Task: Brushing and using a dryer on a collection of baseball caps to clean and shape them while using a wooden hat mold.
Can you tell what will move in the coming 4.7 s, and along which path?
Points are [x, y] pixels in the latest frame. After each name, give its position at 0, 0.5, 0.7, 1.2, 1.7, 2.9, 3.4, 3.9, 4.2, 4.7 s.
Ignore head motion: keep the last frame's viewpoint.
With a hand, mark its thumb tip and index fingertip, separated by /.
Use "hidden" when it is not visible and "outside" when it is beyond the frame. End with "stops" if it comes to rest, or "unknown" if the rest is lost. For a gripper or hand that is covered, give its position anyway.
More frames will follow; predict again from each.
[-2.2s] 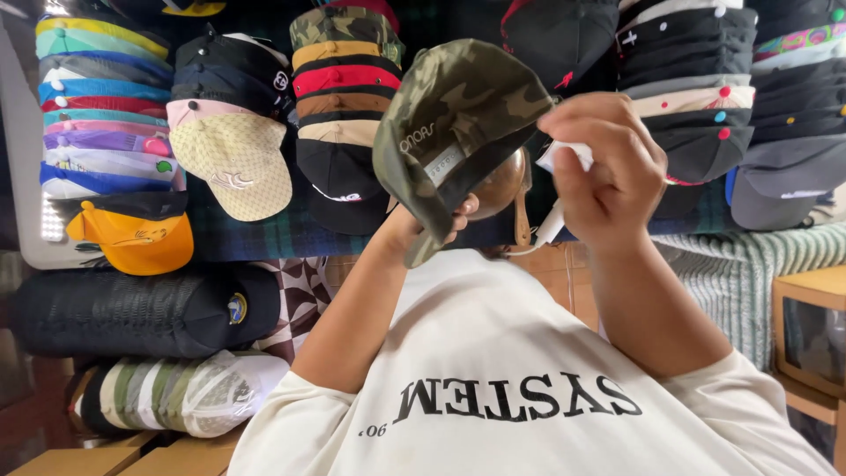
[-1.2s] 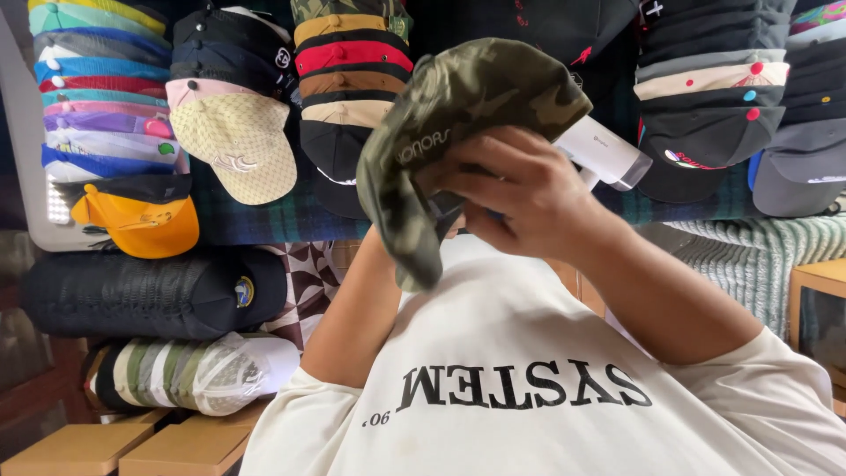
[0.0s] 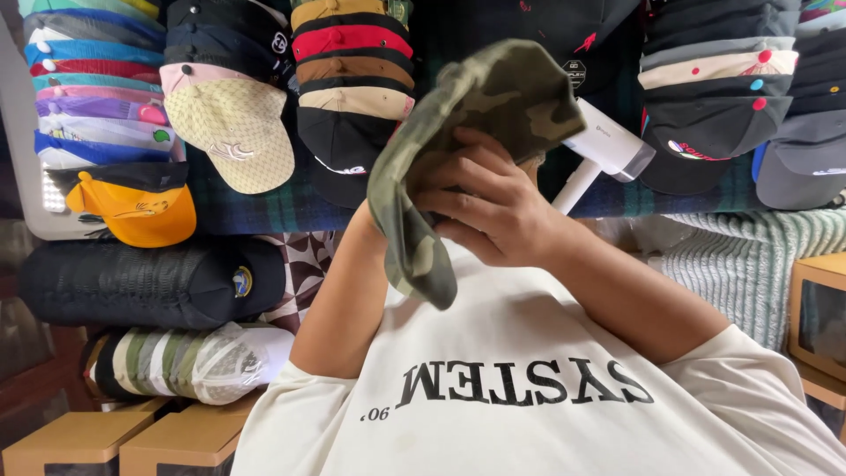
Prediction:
camouflage baseball cap: [456, 145] [462, 131] [440, 120] [469, 150] [497, 184] [473, 131] [477, 190] [480, 183] stops
left hand: [457, 182]/[465, 175] [462, 184]/[467, 174] [461, 181]/[465, 170] [474, 176]/[475, 162] [461, 164]/[463, 137] [418, 143]/[426, 123] [435, 194]/[441, 189] [431, 167]/[413, 154] [457, 141]/[413, 134] [416, 122]/[429, 106]
right hand: [435, 233]/[408, 206] [437, 198]/[410, 169] [430, 212]/[388, 167] [500, 161]/[491, 124] [501, 196]/[491, 173] [549, 105]/[550, 76] [530, 189]/[547, 156] [541, 160]/[547, 135] [525, 154]/[541, 127] [542, 112]/[523, 94]

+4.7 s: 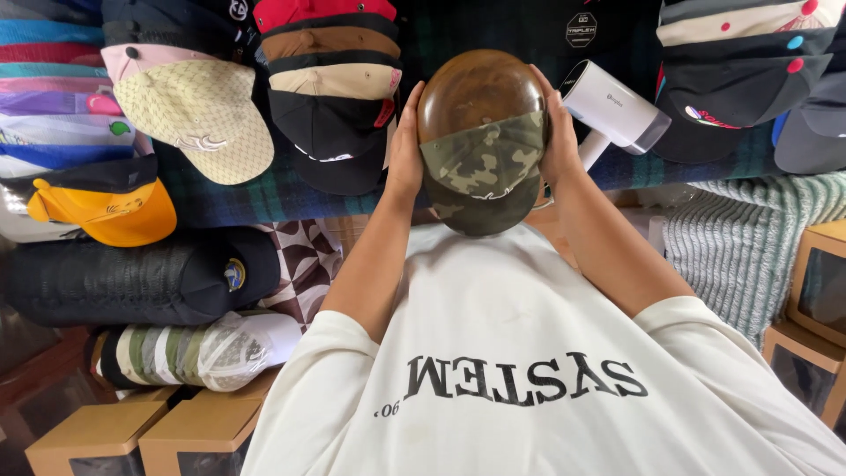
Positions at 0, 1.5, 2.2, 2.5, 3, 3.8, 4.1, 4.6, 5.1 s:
camouflage baseball cap: [482, 172] [480, 133] [483, 127] [476, 133] [475, 125] [477, 141] [485, 151] [473, 129] [492, 58]
left hand: [407, 106]/[420, 81] [423, 75]/[402, 50] [435, 60]/[421, 20] [403, 37]/[428, 10] [400, 28]/[432, 7] [402, 35]/[430, 9] [393, 84]/[408, 60] [379, 124]/[403, 96] [386, 84]/[415, 64]
right hand: [552, 91]/[529, 64] [555, 40]/[526, 30] [547, 15]/[521, 6] [551, 18]/[517, 7] outside [567, 10]/[523, 11] [563, 89]/[545, 89] [576, 104]/[552, 82] [596, 53]/[562, 48]

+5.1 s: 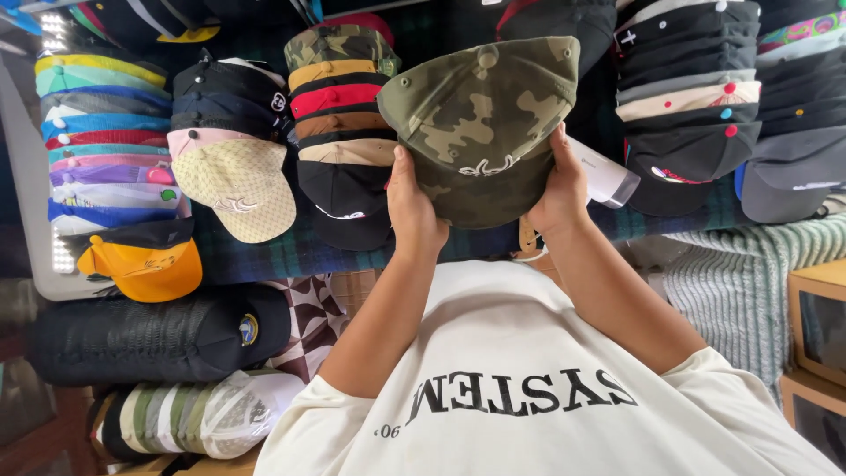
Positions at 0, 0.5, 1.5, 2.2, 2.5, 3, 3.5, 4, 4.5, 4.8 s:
camouflage baseball cap: [481, 130] [566, 144] [546, 87] [569, 92] [563, 87] stops
black cap with white lettering: [346, 204] [346, 204] [346, 204] [346, 204] [346, 204] [346, 204] [346, 204] [346, 204] [346, 204] [365, 209]
wooden hand brush: [527, 235] [527, 235] hidden [526, 193] [529, 192] [528, 186] [509, 216] [459, 228] [431, 232] [413, 236]
white hair dryer: [605, 177] [599, 180] [585, 187] [591, 196] [591, 196] [591, 196] [591, 180] [594, 176] [602, 188] [602, 188]
left hand: [399, 148]/[421, 134] [515, 200]/[510, 189] [522, 138]/[501, 132] [529, 235]/[525, 202] [545, 238]/[524, 201] [541, 236]/[524, 196] [479, 247]/[485, 224] [430, 255]/[429, 236] [334, 244]/[298, 224] [332, 227]/[313, 218]
right hand: [560, 121]/[534, 119] [633, 145]/[616, 137] [593, 212]/[609, 176] [584, 137]/[617, 84] [557, 107]/[623, 38] [566, 110]/[620, 42] [587, 203]/[590, 146] [589, 199]/[593, 143] [462, 262]/[452, 242] [421, 252]/[417, 233]

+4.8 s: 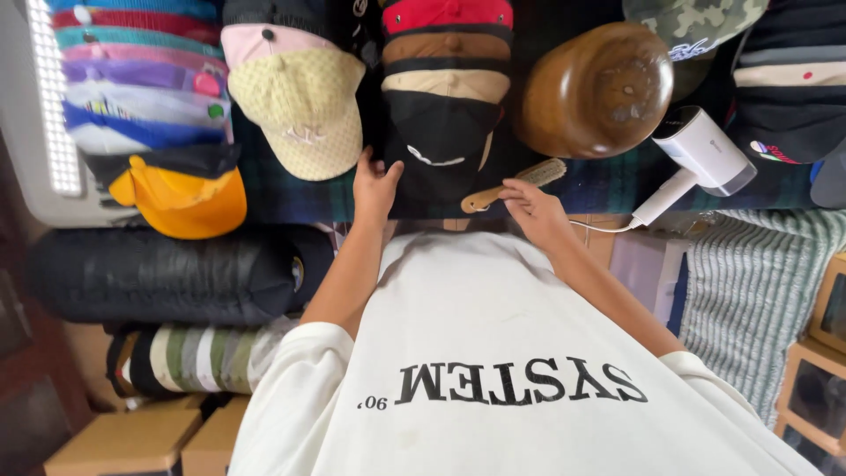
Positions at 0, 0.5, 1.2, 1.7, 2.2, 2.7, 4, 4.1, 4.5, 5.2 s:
black cap with white lettering: [439, 145] [445, 137] [644, 140] [620, 118] [603, 118] [603, 114] [619, 128] [621, 128] [613, 123] [593, 117]
wooden hand brush: [516, 185] [563, 206] stops
left hand: [399, 162]/[371, 149] [392, 169]/[396, 158] [598, 132]/[597, 95] [555, 111]/[548, 86] [559, 169]/[529, 122] [562, 177]/[522, 136] [579, 53]/[576, 38] [565, 65]/[573, 43] [538, 84]/[538, 63] [514, 147]/[521, 153]
right hand: [508, 202]/[504, 181] [516, 173]/[498, 174] [634, 106]/[614, 106] [703, 60]/[709, 41] [647, 27]/[630, 26] [691, 52]/[673, 39] [681, 53]/[657, 40] [685, 57]/[668, 30] [688, 66]/[664, 48] [623, 139]/[611, 140]

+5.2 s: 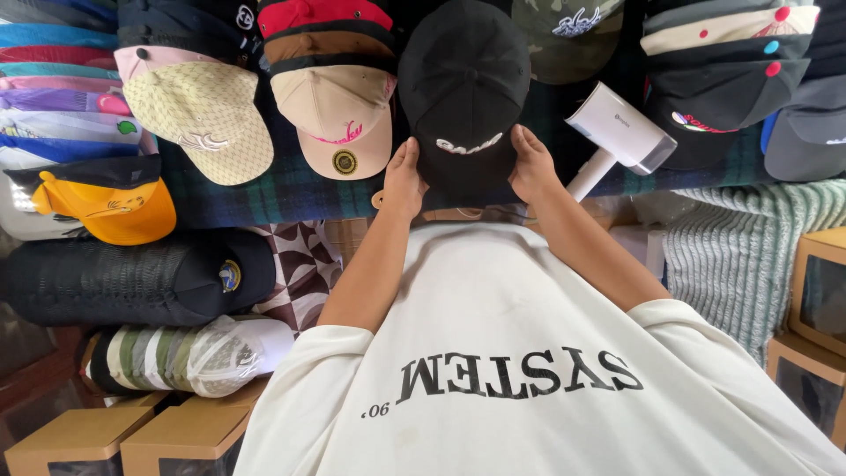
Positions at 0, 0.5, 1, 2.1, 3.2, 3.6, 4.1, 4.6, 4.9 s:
wooden hand brush: [379, 200] [379, 200] [379, 200] [384, 133] outside [506, 89] [536, 133] [543, 132] [547, 132]
left hand: [413, 142]/[422, 147] [410, 144]/[429, 153] [422, 163]/[433, 175] [375, 177]/[367, 147] [406, 52]/[418, 20] [450, 68]/[462, 48] [500, 109]/[503, 101] [540, 107]/[542, 114] [560, 134]/[541, 106]
right hand: [513, 124]/[504, 126] [510, 136]/[501, 140] [511, 154]/[503, 159] [529, 152]/[523, 145] [504, 165]/[496, 153] [501, 165]/[495, 158] [504, 167]/[494, 164] [502, 172]/[496, 168] [498, 174]/[488, 172]

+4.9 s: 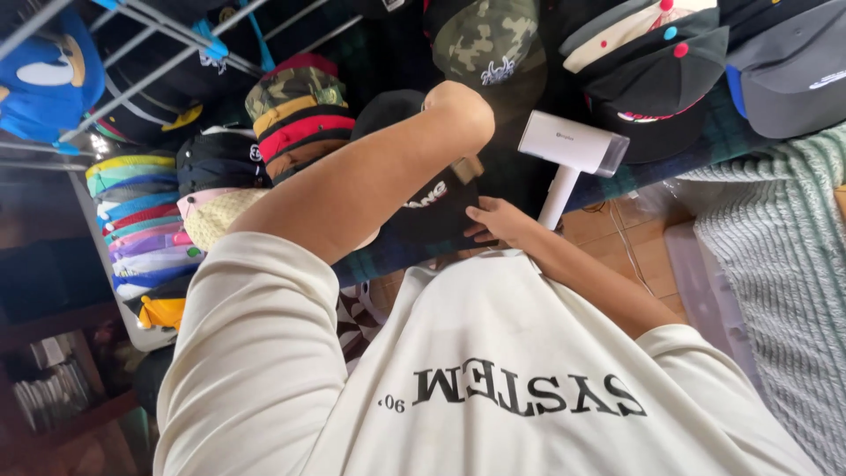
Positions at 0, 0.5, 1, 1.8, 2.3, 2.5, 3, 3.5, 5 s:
wooden hand brush: [467, 165] [509, 149] [349, 86] [342, 192] [332, 166] [321, 162] [320, 138] [327, 107] [349, 208]
left hand: [487, 162]/[468, 144] [496, 124]/[488, 118] [318, 107]/[323, 90] [352, 231]/[344, 210] [348, 212]/[329, 188] [331, 197]/[313, 176] [316, 165]/[313, 147] [329, 142]/[322, 120] [345, 238]/[351, 221]
right hand: [467, 209]/[463, 210] [464, 214]/[462, 206] [473, 206]/[468, 202] [362, 132]/[354, 110] [364, 128]/[356, 109] [372, 119]/[363, 106] [381, 119]/[372, 98] [383, 119]/[377, 69] [384, 117]/[375, 92]

